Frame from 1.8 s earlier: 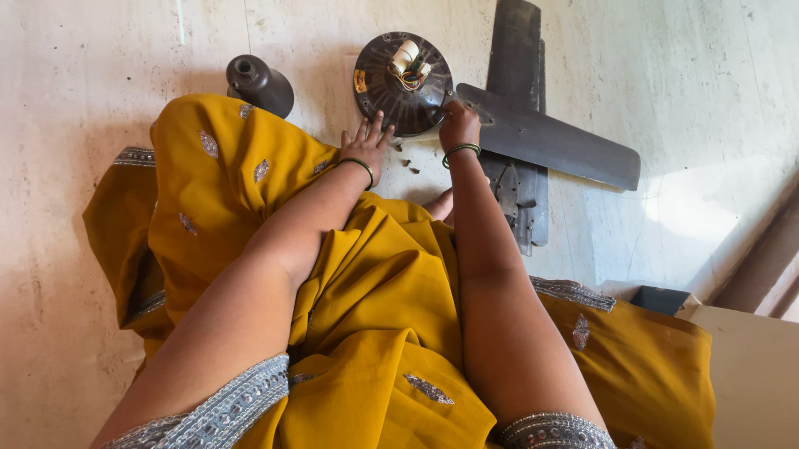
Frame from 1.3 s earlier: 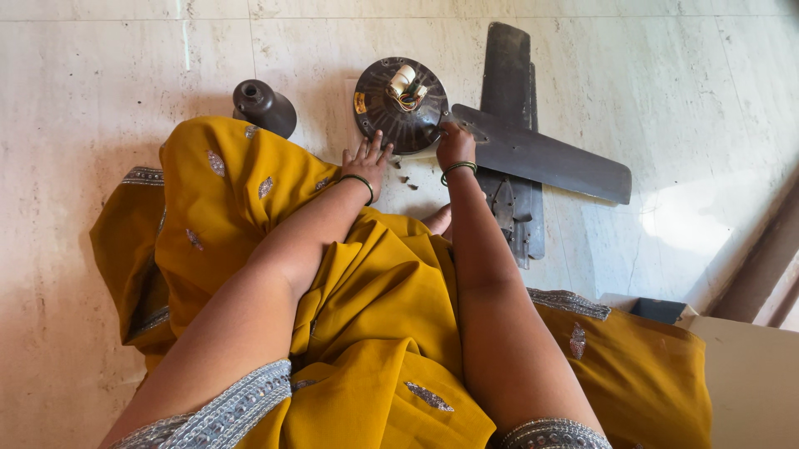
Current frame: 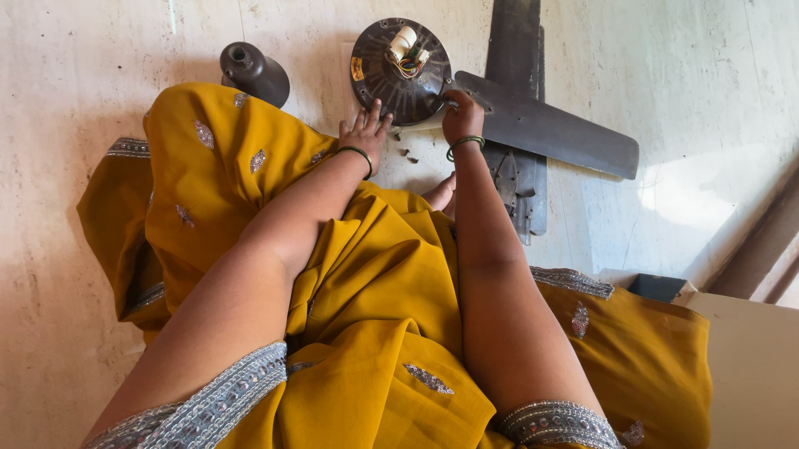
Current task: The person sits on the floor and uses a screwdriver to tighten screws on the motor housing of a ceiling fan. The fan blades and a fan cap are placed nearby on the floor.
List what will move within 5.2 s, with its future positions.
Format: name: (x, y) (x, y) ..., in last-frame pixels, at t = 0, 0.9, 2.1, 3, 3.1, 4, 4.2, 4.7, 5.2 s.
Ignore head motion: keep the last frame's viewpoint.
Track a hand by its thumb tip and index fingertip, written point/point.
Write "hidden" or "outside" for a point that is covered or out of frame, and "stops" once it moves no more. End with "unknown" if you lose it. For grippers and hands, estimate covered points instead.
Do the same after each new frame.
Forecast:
yellow-handled screwdriver: hidden (486, 78) (465, 78) (459, 77) stops
right hand: (452, 108)/(447, 93) (502, 68)/(512, 56) (477, 67)/(481, 56) (468, 64)/(472, 57) stops

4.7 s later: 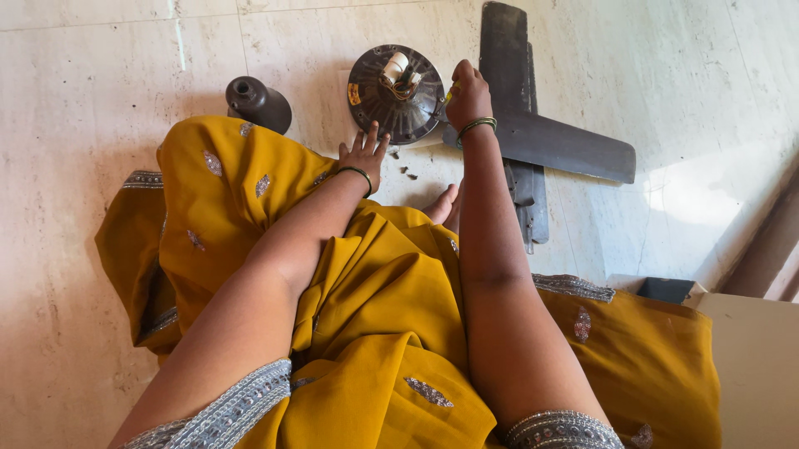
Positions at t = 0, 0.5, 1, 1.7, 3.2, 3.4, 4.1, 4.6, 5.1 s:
yellow-handled screwdriver: (449, 95) (450, 95) (448, 94) (445, 95) hidden hidden (446, 102) (485, 122) hidden
right hand: (460, 89)/(457, 79) (458, 90)/(461, 80) (445, 86)/(460, 78) (455, 91)/(451, 76) (446, 95)/(447, 81) (444, 93)/(447, 81) (451, 92)/(460, 83) (504, 101)/(503, 89) (443, 120)/(437, 112)

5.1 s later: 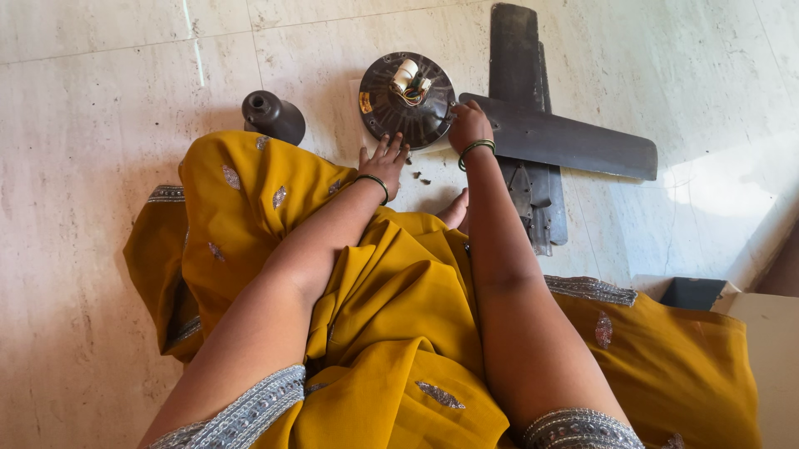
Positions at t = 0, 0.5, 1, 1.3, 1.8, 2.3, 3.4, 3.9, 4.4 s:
right hand: (458, 119)/(452, 112) (455, 126)/(447, 117) (455, 126)/(447, 117) (454, 126)/(448, 114) (467, 122)/(465, 100) (492, 106)/(494, 88) (502, 87)/(496, 78) (498, 87)/(490, 81) (496, 87)/(487, 81)

